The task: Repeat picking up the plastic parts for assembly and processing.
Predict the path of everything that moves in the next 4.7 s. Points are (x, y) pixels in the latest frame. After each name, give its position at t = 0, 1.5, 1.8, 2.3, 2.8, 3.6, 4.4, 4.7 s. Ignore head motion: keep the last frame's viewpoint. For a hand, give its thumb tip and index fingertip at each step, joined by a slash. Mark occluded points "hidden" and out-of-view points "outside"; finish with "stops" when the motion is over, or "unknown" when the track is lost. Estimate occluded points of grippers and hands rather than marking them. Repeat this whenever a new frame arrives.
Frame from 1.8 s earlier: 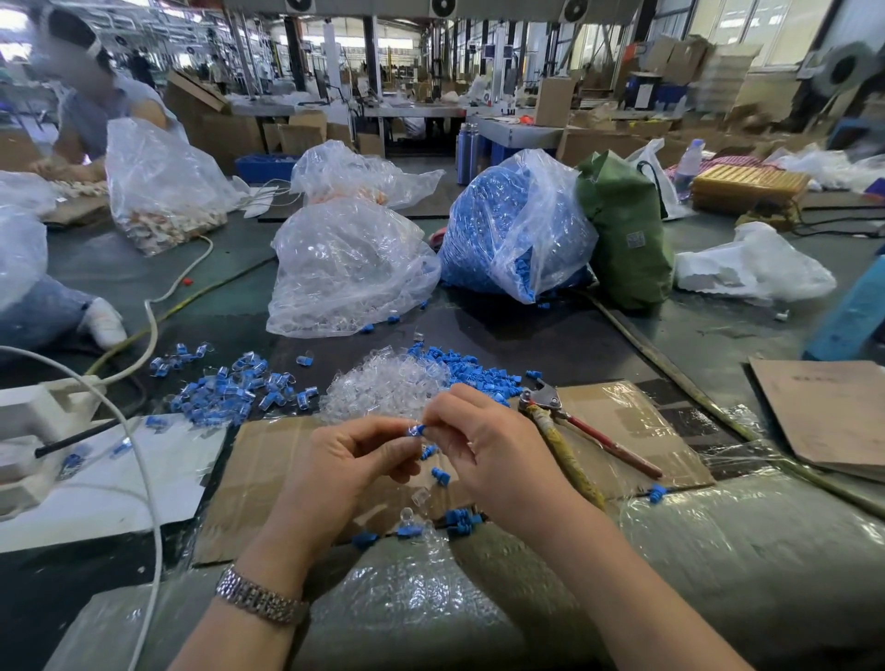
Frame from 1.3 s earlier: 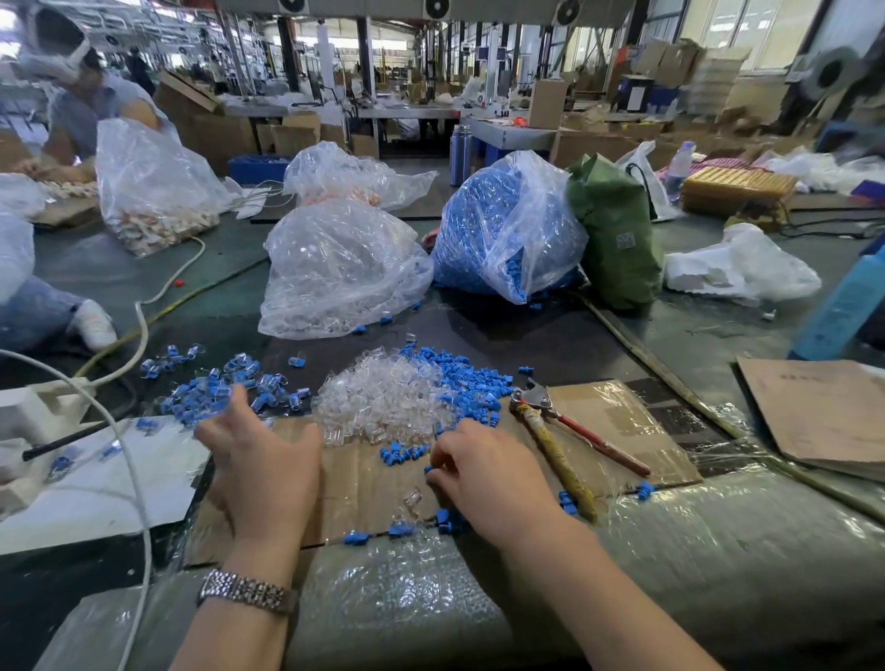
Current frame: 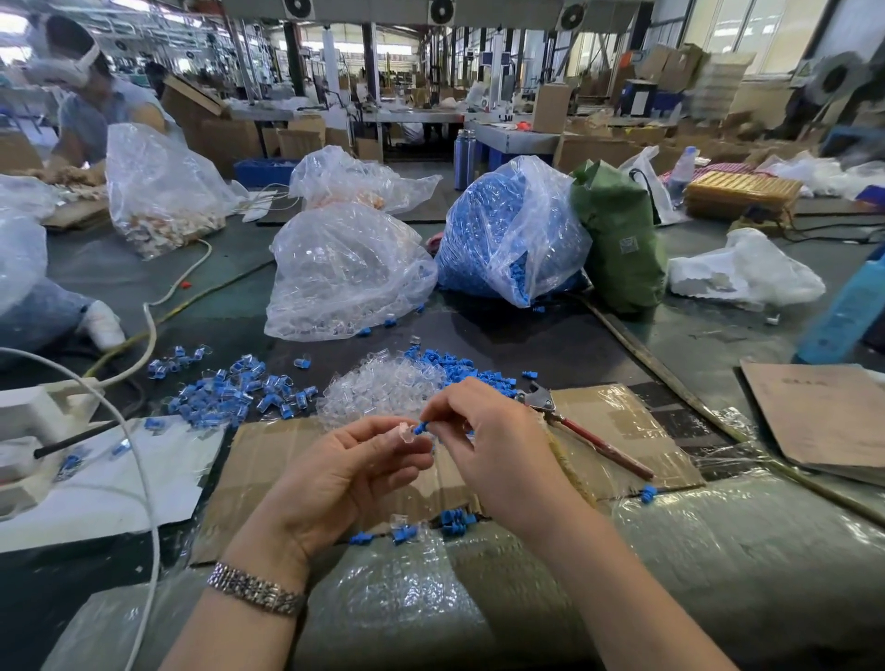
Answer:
pliers with red and yellow handles: (570, 426) (537, 385) (447, 450) (449, 453) (443, 452) (510, 402) (559, 433) (559, 433)
small blue plastic part: (420, 427) (398, 408) (384, 401) (399, 413) (405, 419) hidden hidden hidden
small clear plastic cover: (405, 433) (395, 418) hidden hidden hidden hidden hidden hidden
left hand: (402, 439)/(420, 431) (394, 426)/(402, 410) (390, 419)/(390, 398) (398, 432)/(402, 412) (401, 431)/(405, 412) (293, 414)/(253, 380) (389, 439)/(394, 430) (415, 449)/(417, 423)
right hand: (431, 423)/(422, 421) (529, 408)/(542, 425) (432, 464)/(448, 477) (429, 467)/(444, 486) (411, 453)/(440, 498) (501, 414)/(529, 424) (449, 450)/(459, 448) (403, 414)/(413, 423)

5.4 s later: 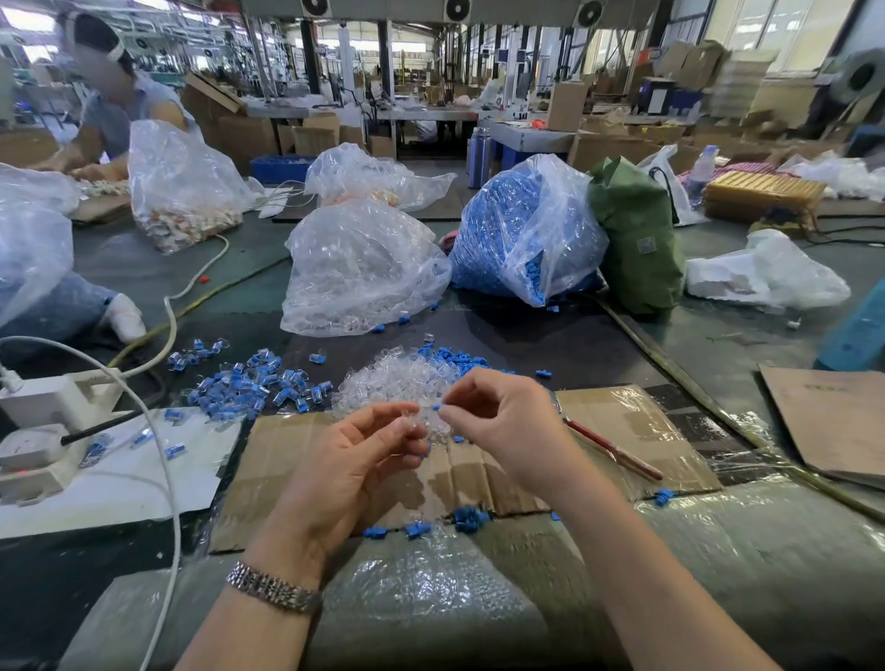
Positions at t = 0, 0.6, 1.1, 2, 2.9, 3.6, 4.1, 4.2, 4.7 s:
pliers with red and yellow handles: (588, 436) (588, 436) (588, 436) (546, 420) (452, 444) (558, 414) (581, 433) stops
small blue plastic part: (437, 407) (423, 425) (426, 433) (422, 418) (411, 410) hidden hidden hidden hidden
left hand: (406, 428)/(419, 416) (415, 430)/(428, 423) (428, 446)/(427, 428) (414, 433)/(424, 416) (409, 425)/(417, 406) (357, 417)/(358, 394) (397, 433)/(389, 419) (400, 435)/(395, 417) (397, 433)/(394, 434)
right hand: (440, 414)/(446, 413) (427, 429)/(432, 427) (430, 424)/(434, 429) (546, 437)/(570, 437) (417, 449)/(442, 490) (546, 426)/(584, 430) (452, 437)/(467, 428) (463, 428)/(469, 424) (477, 417)/(482, 417)

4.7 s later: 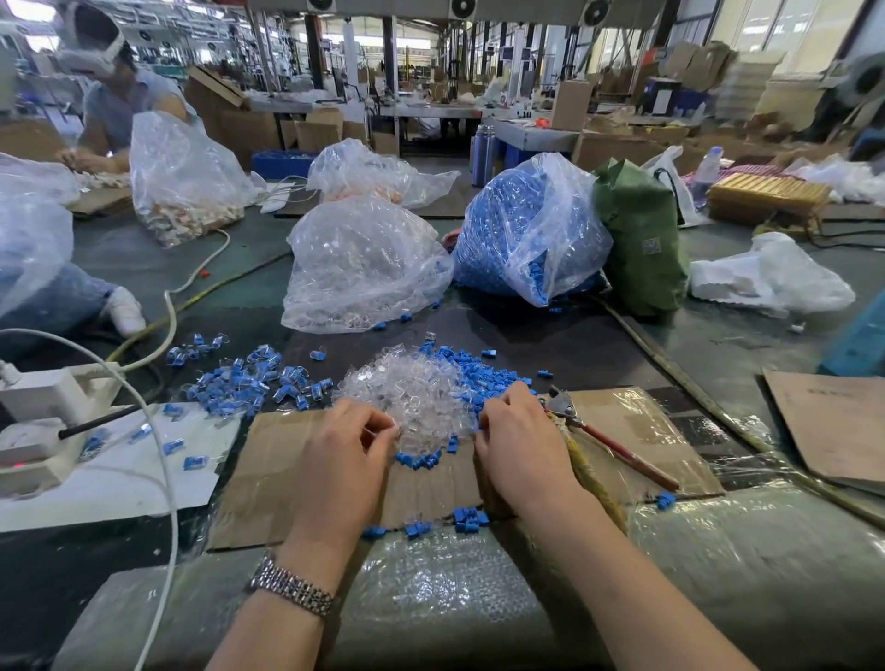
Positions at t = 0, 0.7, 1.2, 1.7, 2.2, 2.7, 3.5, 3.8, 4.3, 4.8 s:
pliers with red and yellow handles: (582, 433) (582, 433) (582, 433) (582, 433) (553, 407) (454, 445) (455, 437) (564, 407) (583, 442) (583, 442)
small blue plastic part: hidden (430, 423) (430, 437) (433, 432) (419, 416) (406, 403) (402, 406) hidden hidden hidden
left hand: (398, 431)/(395, 433) (410, 436)/(414, 433) (426, 460)/(437, 435) (423, 444)/(432, 433) (414, 432)/(422, 418) (400, 420)/(404, 402) (402, 420)/(403, 406) (284, 411)/(275, 382) (391, 473)/(397, 469) (430, 514)/(438, 509)
right hand: (478, 417)/(483, 417) (435, 421)/(431, 418) (437, 430)/(436, 429) (440, 433)/(438, 423) (561, 428)/(577, 440) (445, 459)/(454, 476) (432, 442)/(461, 481) (548, 419)/(584, 431) (456, 441)/(446, 435) (465, 436)/(445, 428)

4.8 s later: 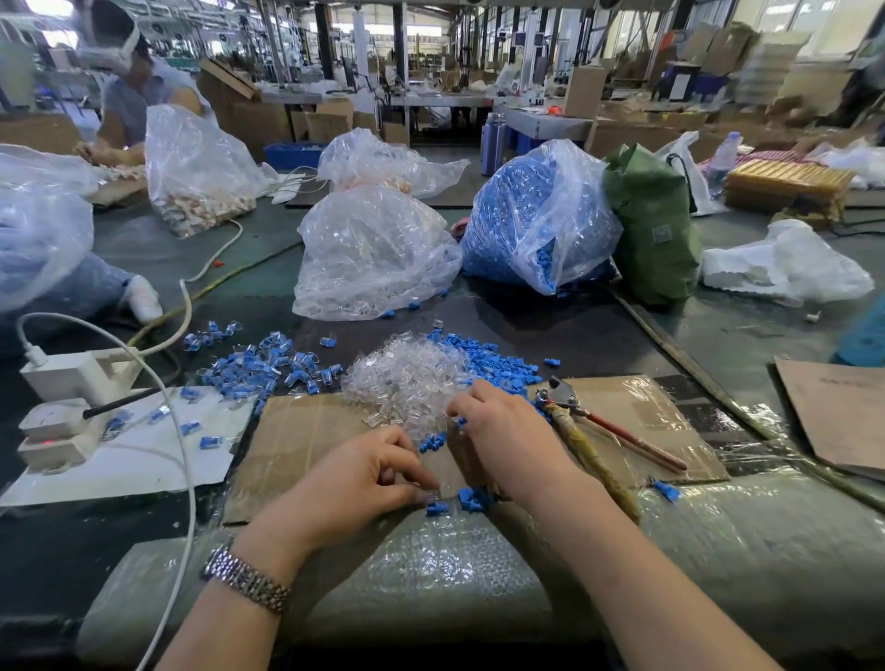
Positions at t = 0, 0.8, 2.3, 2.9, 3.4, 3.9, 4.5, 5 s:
pliers with red and yellow handles: (586, 429) (586, 429) (586, 429) (556, 398) (522, 401) (460, 432) (484, 399) (559, 401)
small blue plastic part: hidden hidden (434, 401) (434, 401) (415, 383) (419, 394) (365, 376) hidden
left hand: (435, 493)/(443, 489) (436, 461)/(423, 451) (426, 415)/(437, 405) (426, 415)/(434, 402) (416, 398)/(416, 383) (418, 408)/(423, 391) (366, 386)/(363, 373) (414, 416)/(418, 402)
right hand: (471, 420)/(451, 412) (476, 414)/(470, 413) (441, 404)/(440, 403) (519, 411)/(562, 383) (509, 420)/(520, 437) (444, 444)/(457, 464) (461, 411)/(493, 438) (547, 412)/(591, 404)

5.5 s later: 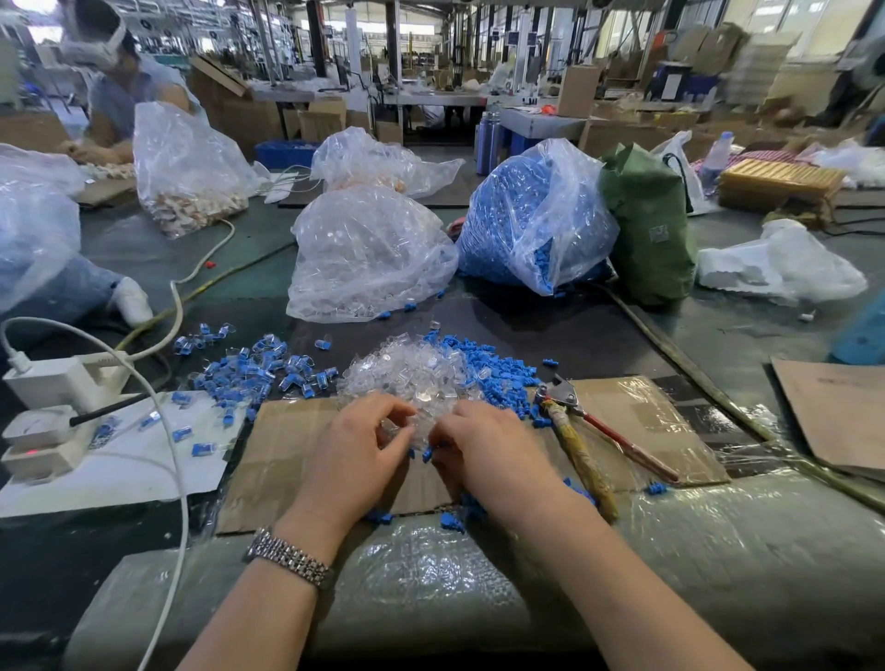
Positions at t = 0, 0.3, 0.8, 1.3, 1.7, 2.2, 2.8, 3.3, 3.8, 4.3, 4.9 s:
pliers with red and yellow handles: (578, 430) (578, 430) (578, 430) (578, 430) (578, 430) (578, 430) (578, 430) (578, 430) (562, 400) (466, 433) (457, 433)
small blue plastic part: hidden hidden hidden (455, 421) (441, 411) (436, 409) (432, 409) (438, 415) (428, 402) (414, 390) (416, 398)
left hand: (415, 428)/(417, 414) (411, 427)/(420, 409) (403, 415)/(406, 396) (411, 421)/(423, 410) (422, 419)/(431, 411) (433, 423)/(428, 396) (429, 429)/(434, 409) (423, 431)/(433, 415) (419, 416)/(426, 399) (409, 409)/(412, 389) (415, 410)/(418, 394)
right hand: (441, 440)/(433, 431) (440, 443)/(445, 436) (448, 433)/(464, 440) (464, 420)/(455, 413) (447, 402)/(440, 399) (441, 406)/(433, 403) (438, 411)/(433, 410) (443, 414)/(441, 403) (566, 422)/(584, 430) (451, 451)/(461, 472) (424, 440)/(454, 473)

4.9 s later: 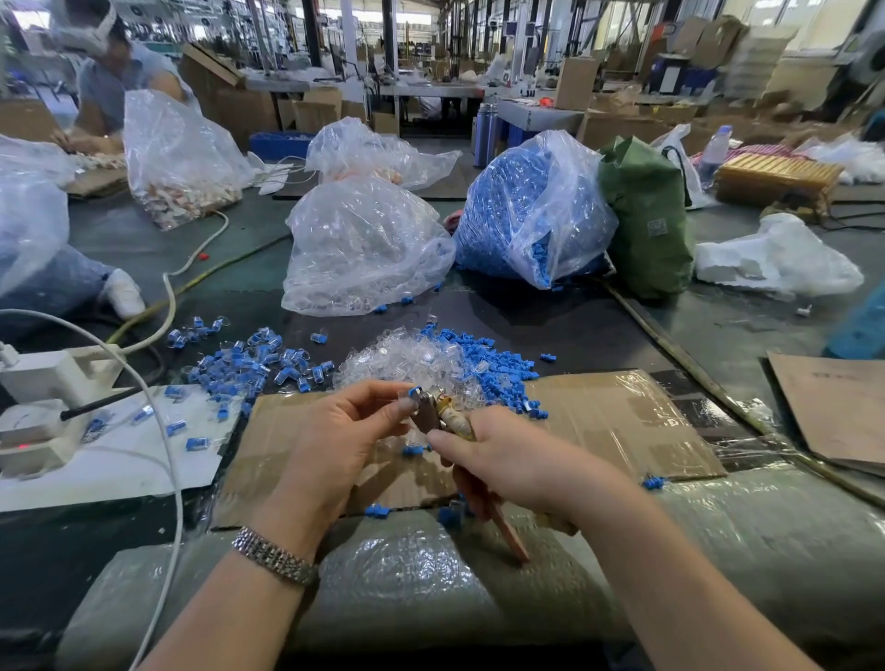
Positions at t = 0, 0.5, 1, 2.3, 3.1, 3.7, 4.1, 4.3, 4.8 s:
pliers with red and yellow handles: (455, 429) (559, 401) (581, 425) (581, 425) (581, 425) (581, 425) (568, 409) (563, 397) (458, 433)
small blue plastic part: (413, 393) (264, 450) stops
small blue plastic part: hidden hidden hidden (432, 398) (410, 401) (418, 408) (421, 399) (415, 396) (402, 386)
small clear plastic cover: hidden hidden hidden (418, 407) (403, 394) (411, 406) (410, 403) (404, 397) (393, 389)
left hand: (412, 405)/(415, 389) (375, 401)/(382, 393) (425, 431)/(419, 426) (415, 426)/(417, 403) (407, 413)/(409, 391) (412, 424)/(424, 404) (412, 415)/(417, 395) (406, 413)/(415, 395) (404, 403)/(404, 381)
right hand: (421, 435)/(452, 469) (551, 414)/(587, 407) (430, 439)/(423, 433) (436, 393)/(437, 394) (412, 401)/(412, 398) (425, 409)/(420, 405) (554, 434)/(597, 425) (570, 419)/(587, 433) (441, 447)/(451, 462)

